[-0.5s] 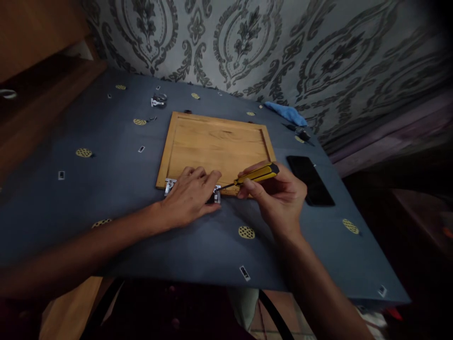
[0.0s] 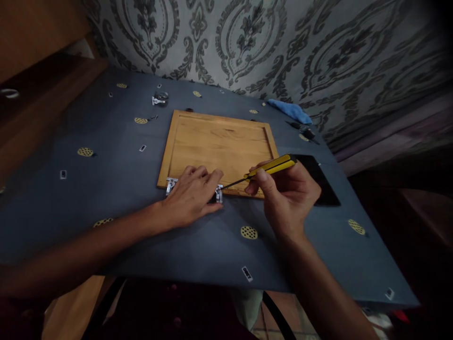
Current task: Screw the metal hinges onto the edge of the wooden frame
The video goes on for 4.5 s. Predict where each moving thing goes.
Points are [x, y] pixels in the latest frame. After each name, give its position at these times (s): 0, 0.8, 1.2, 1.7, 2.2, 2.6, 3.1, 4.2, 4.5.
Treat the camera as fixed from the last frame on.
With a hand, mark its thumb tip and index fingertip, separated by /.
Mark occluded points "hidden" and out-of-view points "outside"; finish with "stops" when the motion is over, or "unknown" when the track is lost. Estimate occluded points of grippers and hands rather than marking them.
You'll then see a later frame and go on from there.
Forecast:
yellow and black screwdriver: [266, 169] [257, 174] [257, 176] [266, 171] [261, 172] stops
right hand: [252, 168]/[259, 174] [237, 177]/[243, 173] [235, 181]/[243, 178] [251, 171]/[254, 173] [241, 176]/[246, 172] [240, 180]/[243, 176] [236, 181]/[243, 174] [240, 177]/[242, 171] [238, 177]/[246, 177]

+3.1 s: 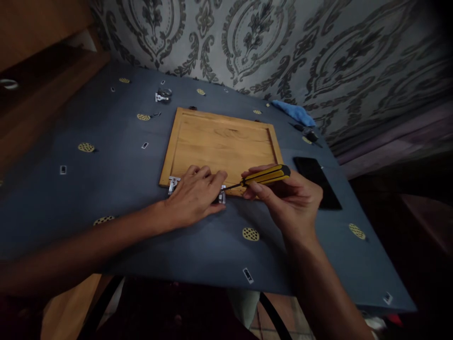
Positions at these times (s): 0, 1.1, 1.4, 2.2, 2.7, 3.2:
yellow and black screwdriver: [263, 178] [264, 175] [266, 176] [268, 174] [263, 177] [272, 175]
right hand: [243, 183]/[249, 176] [246, 178]/[248, 172] [244, 179]/[252, 178] [250, 175]/[255, 175] [246, 179]/[251, 179] [256, 175]/[264, 174]

